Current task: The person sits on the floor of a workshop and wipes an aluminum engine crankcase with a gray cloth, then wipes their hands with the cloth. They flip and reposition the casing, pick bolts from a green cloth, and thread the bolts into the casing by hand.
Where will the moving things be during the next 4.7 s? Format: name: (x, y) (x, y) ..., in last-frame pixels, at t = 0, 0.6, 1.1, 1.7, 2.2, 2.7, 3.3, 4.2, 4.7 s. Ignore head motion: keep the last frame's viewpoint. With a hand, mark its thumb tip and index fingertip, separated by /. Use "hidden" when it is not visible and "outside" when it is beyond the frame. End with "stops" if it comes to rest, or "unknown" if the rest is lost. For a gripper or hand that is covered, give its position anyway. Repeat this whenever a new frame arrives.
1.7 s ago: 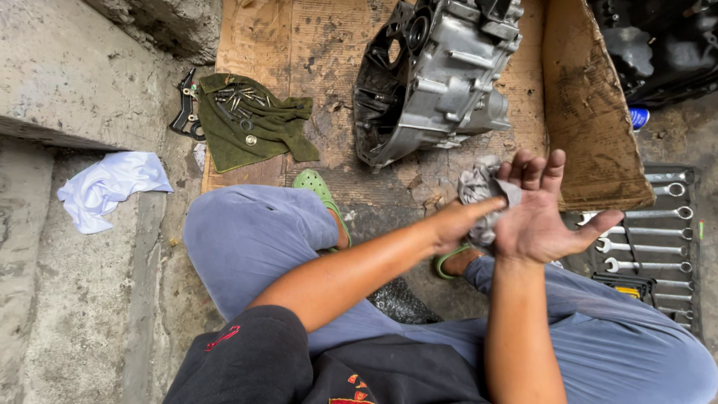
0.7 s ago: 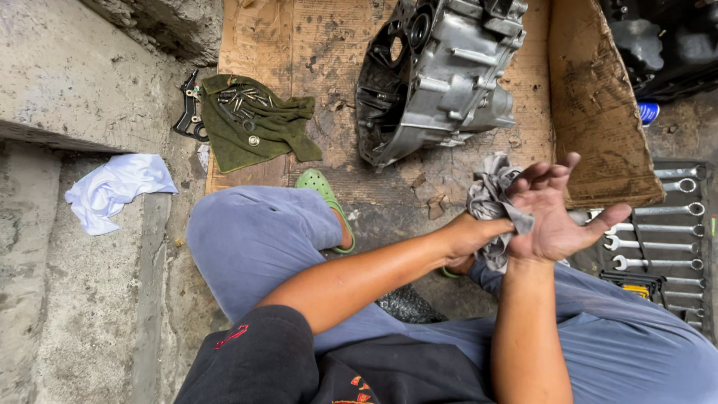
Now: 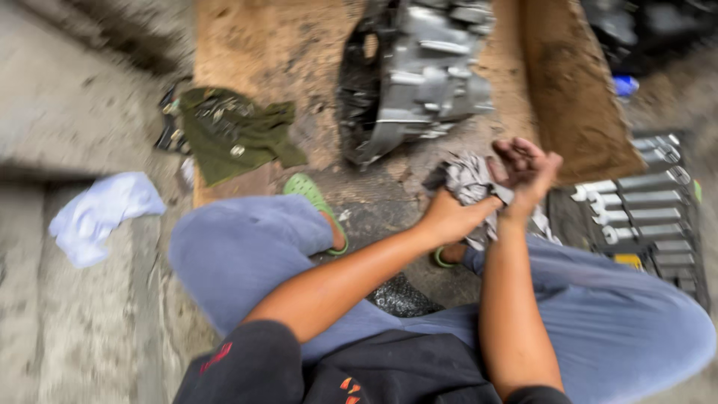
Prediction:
gray wiping cloth: (471, 185) (449, 158) (434, 127) (453, 143) outside (532, 338) hidden hidden hidden
left hand: (496, 198)/(492, 186) (460, 176)/(450, 160) (447, 162)/(437, 142) (441, 155)/(451, 130) (652, 243)/(675, 159) (352, 108)/(352, 101) (367, 104)/(366, 98) (397, 54)/(370, 45) (420, 65)/(380, 46)
right hand: (564, 150)/(519, 134) (460, 173)/(429, 157) (526, 162)/(462, 135) (484, 158)/(425, 141) outside (544, 308)/(574, 327) outside (483, 57)/(474, 66) (472, 76)/(453, 95)

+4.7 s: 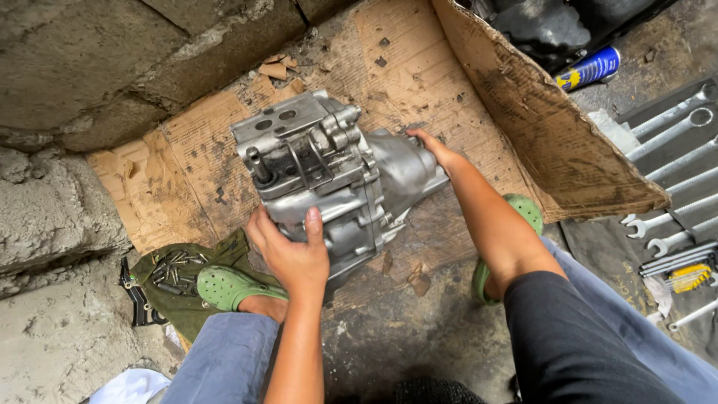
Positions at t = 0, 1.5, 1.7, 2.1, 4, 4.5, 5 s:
aluminum engine crankcase: (333, 183) (342, 272) (340, 276) (323, 294) (262, 261) (220, 208) (213, 202)
left hand: (315, 210)/(263, 204) (278, 302)/(261, 281) (265, 282)/(261, 282) (226, 285)/(233, 279) (281, 346)/(322, 324) (122, 314)/(174, 288) (127, 251)/(126, 250)
right hand: (405, 128)/(396, 148) (428, 288)/(406, 276) (420, 283)/(396, 278) (420, 235)/(420, 206) (103, 249)/(118, 247) unknown

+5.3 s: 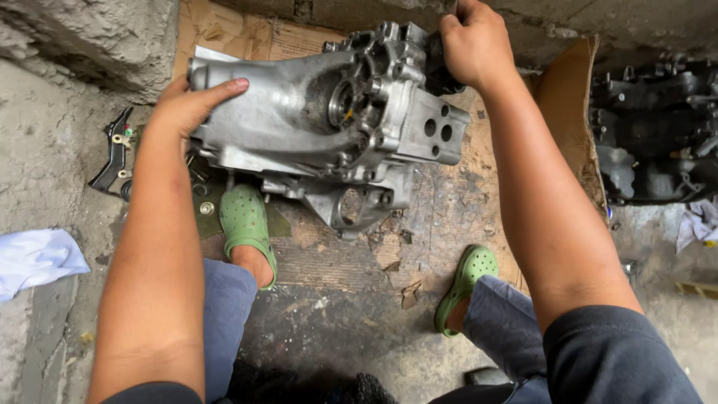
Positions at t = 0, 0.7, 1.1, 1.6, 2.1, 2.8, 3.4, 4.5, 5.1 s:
aluminum engine crankcase: (325, 118) (350, 135) (397, 151) (413, 181) (403, 212) (406, 220) (382, 227) (365, 201) (367, 204)
left hand: (241, 89)/(216, 81) (301, 59)/(264, 35) (370, 82)/(315, 36) (421, 139)/(381, 73) (419, 209)/(400, 151) (427, 208)/(403, 145) (247, 150)/(215, 122) (189, 202)/(182, 204) (188, 183)/(159, 161)
right hand: (450, 17)/(454, 21) (514, 106)/(505, 115) (572, 131)/(544, 137) (534, 206)/(516, 218) (498, 241)/(480, 250) (507, 225)/(497, 225) (383, 159)/(400, 144) (411, 207)/(416, 190) (421, 211)/(426, 199)

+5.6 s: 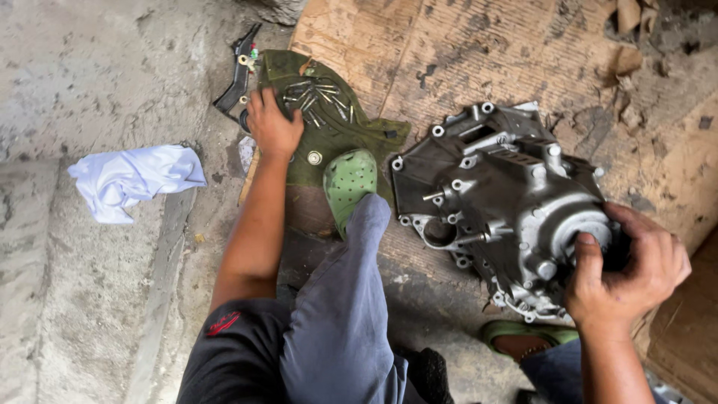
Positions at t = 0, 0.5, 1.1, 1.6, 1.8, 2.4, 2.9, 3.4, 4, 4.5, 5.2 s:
round metal washer: (315, 158) (310, 158) (317, 169) (316, 188) (307, 201) (300, 203) stops
small dark metal fitting: hidden hidden hidden hidden hidden hidden (310, 74) (281, 202) hidden hidden (286, 202)
left hand: (301, 113)/(278, 91) (321, 157)/(298, 146) (320, 181)/(313, 159) (318, 196)/(307, 174) (315, 203)/(304, 186) (321, 87)/(299, 63) (324, 74)/(304, 54) (292, 203)/(280, 189) (307, 82)/(295, 56) unknown
right hand: (590, 246)/(606, 232) (596, 251)/(609, 234) (597, 233)/(615, 214) (599, 238)/(614, 217) (603, 237)/(615, 219) (608, 245)/(621, 223) (602, 252)/(616, 235) (605, 263)/(619, 243) (607, 263)/(622, 242) (600, 259)/(619, 242) (601, 261)/(619, 248)

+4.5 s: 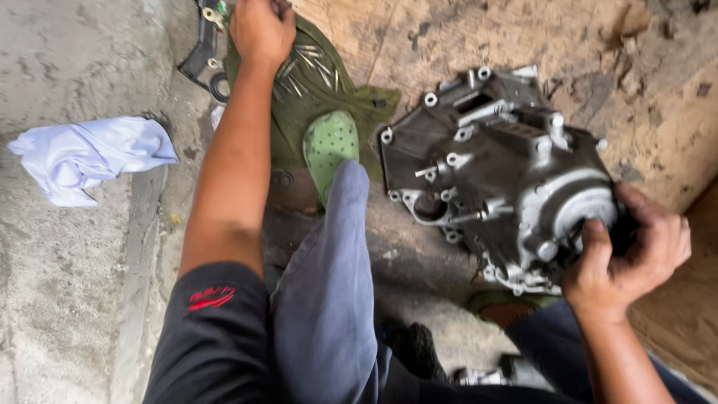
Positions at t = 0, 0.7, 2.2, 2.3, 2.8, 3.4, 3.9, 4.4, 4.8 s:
aluminum engine crankcase: (507, 177) (507, 176) (531, 180) (531, 180) (531, 180) (531, 180) (531, 180) (531, 180) (523, 204)
olive green cloth: (309, 95) (309, 95) (309, 85) (307, 84) (307, 79) (309, 84) (321, 81) (316, 87) (316, 87)
dark steel deep socket: (272, 83) (272, 83) (272, 83) (272, 83) (272, 83) (272, 83) (328, 107) (388, 133) (395, 154)
right hand: (594, 227)/(614, 210) (594, 230)/(613, 216) (369, 25)/(385, 7) (380, 32)/(399, 19) (374, 38)/(384, 36) (359, 45)/(377, 9) (340, 145)/(349, 132) (539, 248)/(548, 248) (604, 158)/(618, 151)

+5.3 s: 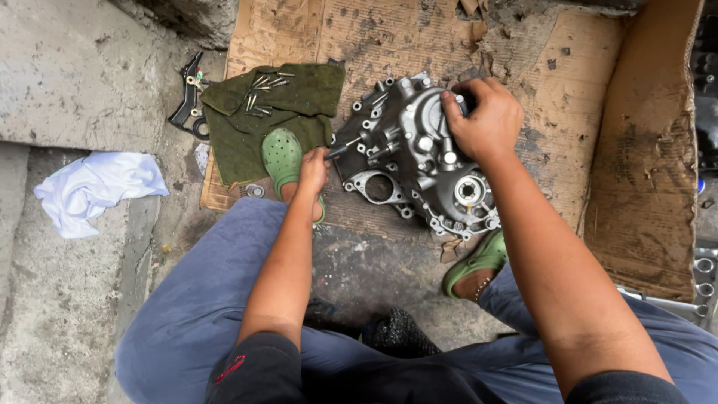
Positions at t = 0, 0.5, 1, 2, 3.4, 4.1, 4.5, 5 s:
dark steel deep socket: (335, 153) (338, 150) (337, 152) (345, 154) (348, 153) hidden hidden (350, 148)
left hand: (324, 140)/(338, 148) (337, 141)/(341, 147) (338, 142)/(343, 151) (342, 146)/(347, 155) (354, 169)/(344, 162) (343, 165)/(339, 163) (347, 163)/(341, 156) (347, 156)/(339, 155)

